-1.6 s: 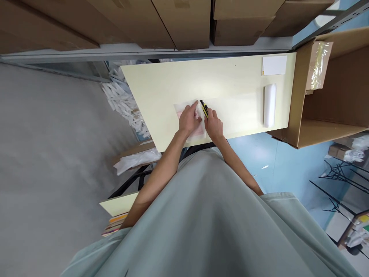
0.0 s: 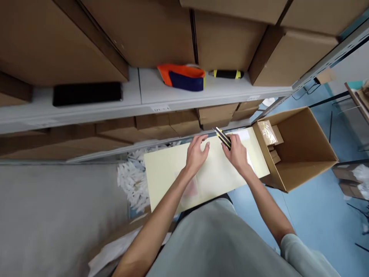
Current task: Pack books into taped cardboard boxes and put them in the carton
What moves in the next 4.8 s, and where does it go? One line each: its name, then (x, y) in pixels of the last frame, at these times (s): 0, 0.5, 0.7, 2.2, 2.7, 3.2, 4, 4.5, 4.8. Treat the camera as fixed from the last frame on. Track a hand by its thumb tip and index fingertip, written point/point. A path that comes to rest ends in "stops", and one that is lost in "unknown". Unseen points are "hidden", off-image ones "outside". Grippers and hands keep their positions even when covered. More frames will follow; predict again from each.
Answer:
yellow and black utility knife: (224, 138) (222, 84) (232, 83) stops
small pink book: (190, 188) (190, 188) (190, 188) (175, 194) (168, 197) (181, 205) (184, 212) (200, 205) (217, 188)
translucent wrapping sheet: (190, 186) (190, 186) (190, 186) (173, 191) (167, 197) (180, 204) (184, 211) (200, 205) (217, 187)
left hand: (207, 143)/(209, 135) (216, 115)/(221, 109) (194, 152)/(197, 146) (171, 201)/(171, 192) (172, 199)/(137, 178) (169, 211)/(173, 206) (166, 207)/(175, 203) (192, 213)/(194, 210) (210, 195)/(210, 193)
right hand: (224, 144)/(225, 136) (226, 86)/(222, 81) (222, 117)/(217, 110) unknown

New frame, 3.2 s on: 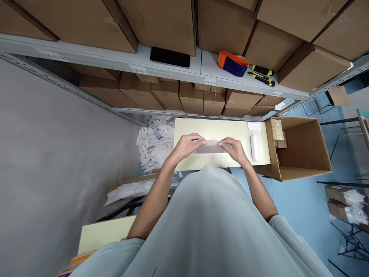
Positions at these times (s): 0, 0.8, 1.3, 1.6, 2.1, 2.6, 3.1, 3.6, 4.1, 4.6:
small pink book: (210, 146) (209, 155) (221, 152) (231, 149) (226, 145) (213, 140) (188, 135) (183, 131) (187, 131) (187, 131)
translucent wrapping sheet: (210, 145) (209, 154) (222, 151) (232, 148) (227, 144) (213, 138) (187, 134) (182, 130) (187, 130) (187, 130)
left hand: (209, 142)/(206, 145) (202, 144)/(206, 145) (220, 150)/(219, 151) (230, 147)/(229, 148) (227, 137)/(224, 136) (209, 138)/(206, 142) (177, 134)/(179, 134) (171, 134)/(174, 133) (170, 172)/(175, 178) outside/(163, 271)
right hand: (218, 143)/(217, 146) (212, 153)/(212, 150) (227, 151)/(225, 151) (238, 148)/(237, 148) (233, 152)/(227, 146) (219, 133)/(216, 135) (190, 130)/(191, 130) (193, 132)/(194, 132) (192, 151)/(191, 151) (164, 239)/(168, 229)

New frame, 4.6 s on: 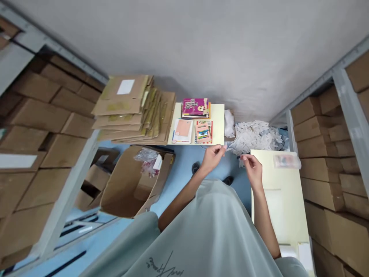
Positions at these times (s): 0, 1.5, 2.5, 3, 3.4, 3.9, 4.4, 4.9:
small cardboard box with white label: (122, 95) (75, 88) (178, 119) (275, 215) (311, 243) (310, 222) (327, 230) (328, 234)
left hand: (227, 146)/(222, 156) (108, 106)/(111, 113) (167, 124)/(169, 120) (246, 174)/(251, 170) (279, 192)/(282, 189) (288, 187)/(293, 188) (287, 196)/(286, 188) (290, 192)/(291, 191)
right hand: (243, 157)/(241, 157) (120, 108)/(132, 114) (221, 165)/(231, 165) (273, 232)/(279, 229) (290, 251)/(288, 249) (285, 233)/(284, 232) (305, 250)/(296, 244) (299, 242)/(299, 238)

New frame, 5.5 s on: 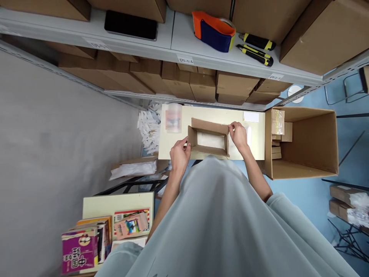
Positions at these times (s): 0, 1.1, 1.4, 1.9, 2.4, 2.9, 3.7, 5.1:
small cardboard box with white label: (209, 138) (208, 140) (209, 136) (208, 136) (207, 136) (209, 138) (209, 138) (196, 135)
orange and blue tape dispenser: (214, 32) (214, 32) (214, 32) (214, 32) (214, 32) (214, 32) (214, 32) (207, 30)
left hand: (189, 144)/(189, 137) (193, 141)/(194, 135) (195, 134)/(195, 132) (193, 134)/(193, 133) (191, 136)/(191, 136) (194, 137)/(194, 136) (196, 133)/(197, 132) (193, 82)/(195, 85)
right hand: (230, 125)/(229, 128) (226, 143)/(226, 143) (227, 138)/(228, 138) (223, 138)/(221, 138) (222, 140)/(219, 137) (223, 139)/(221, 139) (226, 135)/(224, 134) (217, 48)/(215, 35)

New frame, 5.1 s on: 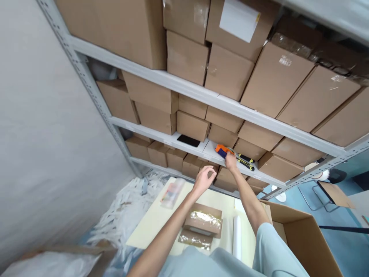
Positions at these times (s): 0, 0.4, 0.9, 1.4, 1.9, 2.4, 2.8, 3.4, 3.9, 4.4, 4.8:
small cardboard box with white label: (203, 222) (203, 222) (203, 222) (203, 222) (203, 222) (203, 222) (203, 222) (203, 222) (203, 222) (203, 222) (216, 212)
orange and blue tape dispenser: (223, 152) (209, 186) (209, 206) (206, 215) (203, 232) (202, 240) (219, 216) (217, 217) (220, 219) stops
left hand: (213, 174)/(214, 175) (205, 200)/(204, 198) (206, 219)/(203, 220) (193, 205)/(194, 201) (199, 213)/(195, 217) (186, 218)/(184, 222) (184, 211)/(183, 214) (182, 216)/(181, 218) (184, 214)/(182, 217) (189, 219)/(185, 216) (194, 217)/(191, 217)
right hand: (227, 159)/(227, 153) (209, 196)/(211, 193) (207, 219)/(208, 215) (201, 226)/(200, 222) (198, 242)/(200, 241) (201, 245)/(206, 254) (217, 220)/(227, 226) (216, 220)/(225, 226) (220, 222)/(227, 227) stops

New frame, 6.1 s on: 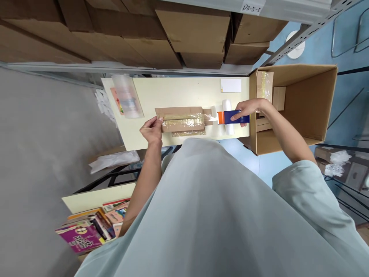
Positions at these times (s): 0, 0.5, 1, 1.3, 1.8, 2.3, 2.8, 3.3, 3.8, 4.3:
small cardboard box with white label: (183, 122) (183, 121) (181, 120) (181, 120) (181, 120) (181, 118) (185, 121) (185, 119) (174, 102) (184, 114)
orange and blue tape dispenser: (233, 117) (220, 119) (220, 109) (190, 50) outside outside stops
left hand: (163, 116)/(158, 118) (162, 119)/(159, 118) (161, 117)/(154, 109) (168, 72)/(167, 50) outside (149, 117)/(144, 110) (180, 118)/(162, 112) (170, 120)/(158, 113) (146, 126)/(143, 118) (157, 123)/(157, 115)
right hand: (231, 123)/(237, 121) (217, 123)/(222, 123) (214, 114)/(218, 115) (180, 53)/(196, 57) outside (196, 102)/(199, 88) (192, 115)/(205, 108) (198, 118)/(206, 113) (198, 122)/(199, 115) (196, 121)/(204, 115)

